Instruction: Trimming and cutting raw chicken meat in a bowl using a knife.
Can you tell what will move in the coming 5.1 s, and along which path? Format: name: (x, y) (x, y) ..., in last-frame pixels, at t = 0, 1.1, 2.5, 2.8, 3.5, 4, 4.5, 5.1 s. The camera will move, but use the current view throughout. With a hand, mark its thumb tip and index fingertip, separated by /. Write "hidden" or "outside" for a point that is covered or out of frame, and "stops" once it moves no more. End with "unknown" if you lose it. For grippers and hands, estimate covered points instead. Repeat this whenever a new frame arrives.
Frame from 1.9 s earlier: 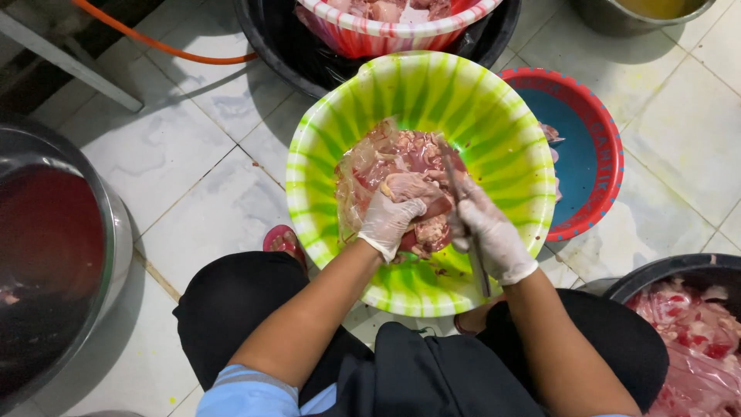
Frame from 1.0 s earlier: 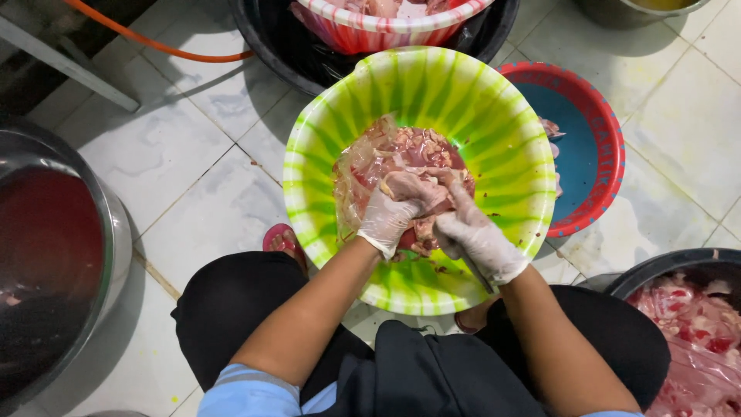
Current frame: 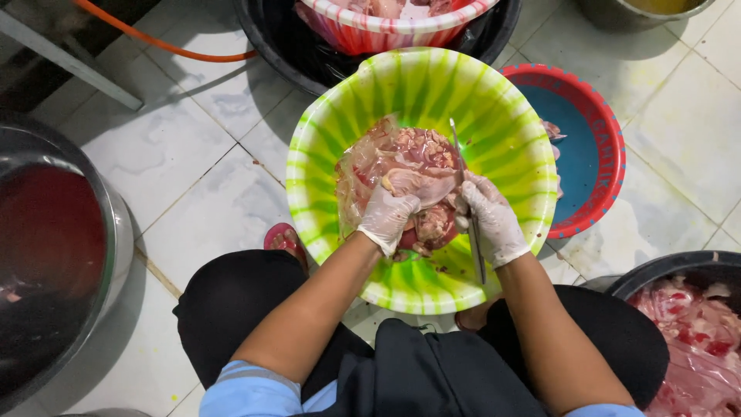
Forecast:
kitchen knife with pale handle: (468, 199) (465, 200) (456, 210) (471, 201) (546, 172) (566, 172) (549, 173) (523, 174)
raw chicken piece with skin: (417, 188) (422, 194) (430, 207) (443, 201) (409, 206) hidden hidden hidden
left hand: (425, 199)/(422, 181) (410, 186)/(407, 180) (429, 214)/(440, 184) (433, 218)/(430, 174) (422, 205)/(415, 191) (445, 113)/(433, 117) (413, 161)/(387, 170) (433, 197)/(422, 187)
right hand: (467, 182)/(463, 171) (460, 182)/(445, 170) (448, 187)/(446, 205) (452, 202)/(452, 185) (511, 177)/(523, 159) (538, 172)/(542, 158) (522, 173)/(526, 159) (501, 170)/(504, 155)

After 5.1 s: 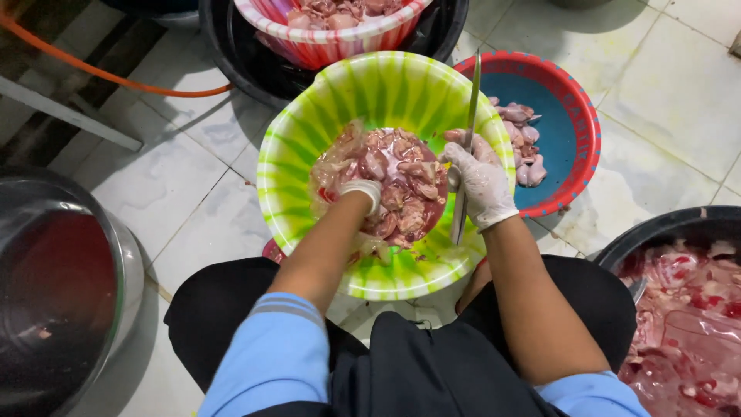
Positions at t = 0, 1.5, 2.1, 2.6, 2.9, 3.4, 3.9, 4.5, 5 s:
kitchen knife with pale handle: (467, 148) (416, 168) (421, 151) (430, 140) (417, 141) (395, 170) (369, 169) (393, 152) (388, 185)
raw chicken thigh with skin: hidden (376, 183) (369, 178) (375, 181) (375, 178) (367, 170) (347, 166) (348, 158) (373, 169)
left hand: (400, 186)/(390, 178) (386, 191)/(385, 187) (372, 157)/(372, 155) (391, 175)/(389, 167) (384, 174)/(382, 165) (376, 176)/(376, 168) (354, 161)/(356, 162) (341, 158)/(343, 149) (370, 181)/(374, 163)
right hand: (444, 148)/(448, 134) (394, 169)/(394, 163) (394, 162)/(399, 160) (411, 141)/(414, 149) (415, 125)/(401, 141) (391, 170)/(386, 158) (371, 169)/(360, 170) (390, 152)/(381, 148) (379, 184)/(378, 154)

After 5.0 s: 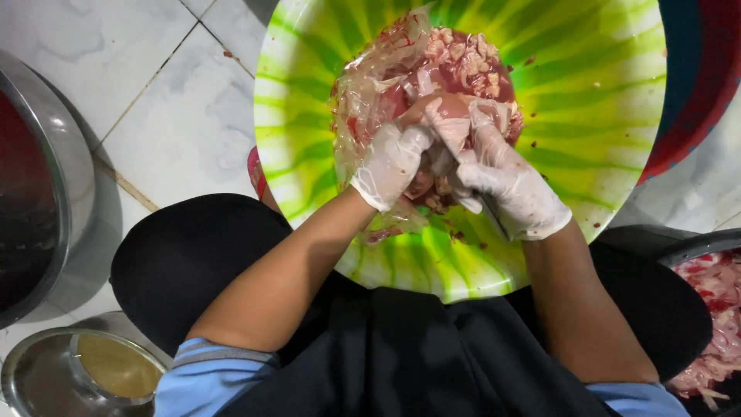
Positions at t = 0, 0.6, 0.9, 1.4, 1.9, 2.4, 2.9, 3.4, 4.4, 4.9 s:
kitchen knife with pale handle: (465, 171) (470, 138) (461, 148) (500, 128) (512, 118) (527, 118) (512, 126) (518, 133) (564, 122) (508, 167)
raw chicken thigh with skin: (438, 122) (420, 114) (420, 127) (437, 135) (438, 128) (411, 98) (418, 90) (411, 78) hidden hidden
left hand: (423, 130)/(434, 98) (440, 148)/(433, 99) (443, 158)/(437, 110) (444, 154)/(446, 135) (436, 132)/(440, 125) (405, 101)/(415, 82) (412, 94)/(414, 84) (449, 109)/(429, 85) (429, 115)/(440, 88) (413, 166)/(423, 118)
right hand: (456, 173)/(459, 108) (485, 157)/(460, 106) (466, 169)/(444, 105) (509, 149)/(500, 174) (516, 122)/(519, 128) (525, 100)/(515, 105) (517, 103)/(506, 76) (531, 96)/(528, 76) (576, 103)/(568, 88) (462, 172)/(469, 140)

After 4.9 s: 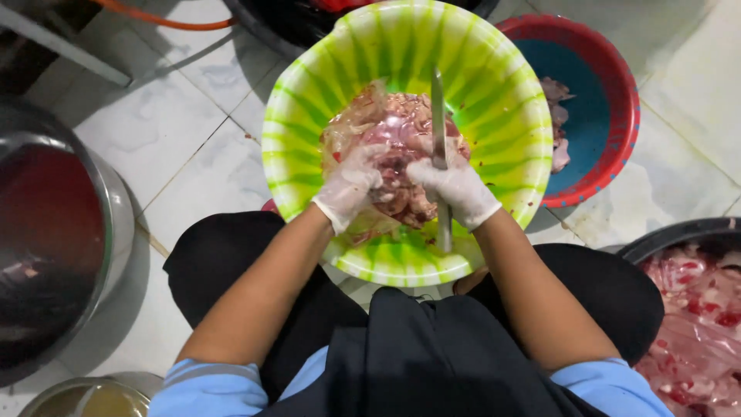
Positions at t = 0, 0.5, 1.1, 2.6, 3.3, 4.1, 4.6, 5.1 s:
kitchen knife with pale handle: (441, 160) (440, 154) (428, 167) (442, 164) (456, 150) (492, 134) (509, 125) (481, 132)
small raw chicken piece: (394, 171) (405, 167) (407, 153) (407, 158) (425, 166) hidden hidden hidden
left hand: (382, 180)/(387, 149) (393, 178)/(394, 154) (400, 161)/(404, 135) (391, 179)/(395, 161) (402, 182)/(410, 166) (406, 6)/(398, 59) (437, 118)/(425, 130) (409, 165)/(406, 167)
right hand: (408, 166)/(411, 147) (409, 159)/(419, 155) (423, 163)/(422, 139) (434, 141)/(433, 140) (437, 157)/(436, 132) (469, 129)/(472, 121) (493, 112)/(492, 108) (463, 117)/(463, 117)

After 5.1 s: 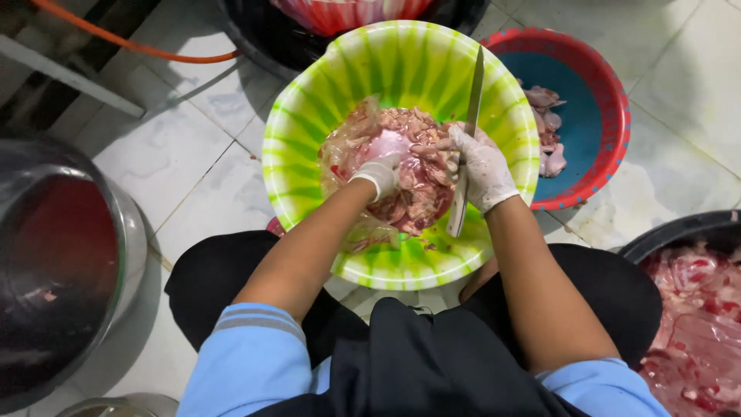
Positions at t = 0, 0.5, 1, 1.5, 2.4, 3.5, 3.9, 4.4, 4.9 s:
kitchen knife with pale handle: (468, 139) (427, 169) (422, 159) (403, 174) (410, 168) (408, 174) (426, 167) (454, 147) (428, 158)
small raw chicken piece with skin: hidden (388, 186) (403, 169) (389, 171) (386, 187) (393, 193) (396, 173) (416, 172) (399, 171)
left hand: (404, 176)/(402, 178) (374, 191)/(381, 182) (399, 189)/(403, 175) (403, 189)/(398, 173) (395, 181)/(381, 189) (399, 185)/(402, 192) (390, 189)/(387, 159) (404, 173)/(402, 157) (395, 194)/(399, 163)
right hand: (449, 126)/(450, 127) (407, 167)/(410, 159) (413, 133)/(410, 163) (395, 178)/(397, 148) (401, 171)/(402, 149) (397, 183)/(397, 159) (419, 148)/(415, 153) (433, 168)/(430, 150) (413, 151)/(410, 146)

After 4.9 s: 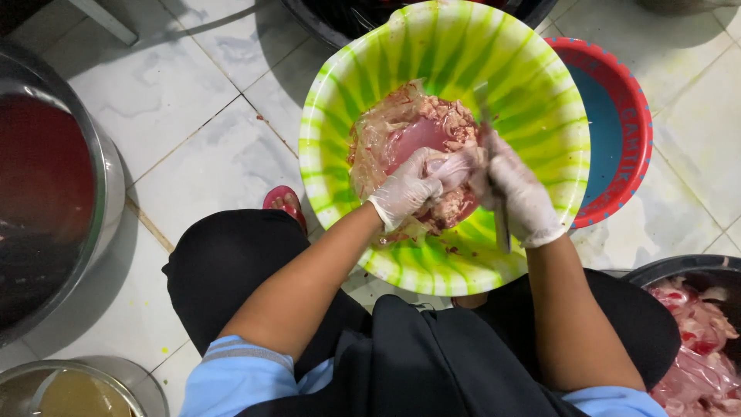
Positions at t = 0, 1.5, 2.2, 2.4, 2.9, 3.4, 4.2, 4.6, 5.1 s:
kitchen knife with pale handle: (493, 166) (554, 158) (539, 159) (536, 153) (538, 164) (497, 177) (470, 192) (479, 208) (457, 195)
raw chicken piece: hidden (415, 197) (415, 197) (415, 197) (415, 198) (428, 185) (448, 177) (447, 180) (438, 179)
clear plastic bag: (375, 133) (375, 133) (421, 93) (438, 99) (409, 119) stops
left hand: (439, 194)/(447, 161) (499, 34)/(499, 16) (390, 126)/(388, 117) (419, 136)/(412, 131) (418, 186)/(425, 179) (429, 188)/(437, 166) (453, 187)/(452, 170) (454, 193)/(450, 169) (437, 174)/(439, 168)
right hand: (481, 155)/(472, 148) (578, 132)/(549, 129) (552, 133)/(532, 130) (545, 133)/(527, 129) (555, 135)/(530, 138) (496, 163)/(474, 155) (463, 188)/(457, 153) (466, 165)/(462, 151) (455, 190)/(455, 157)

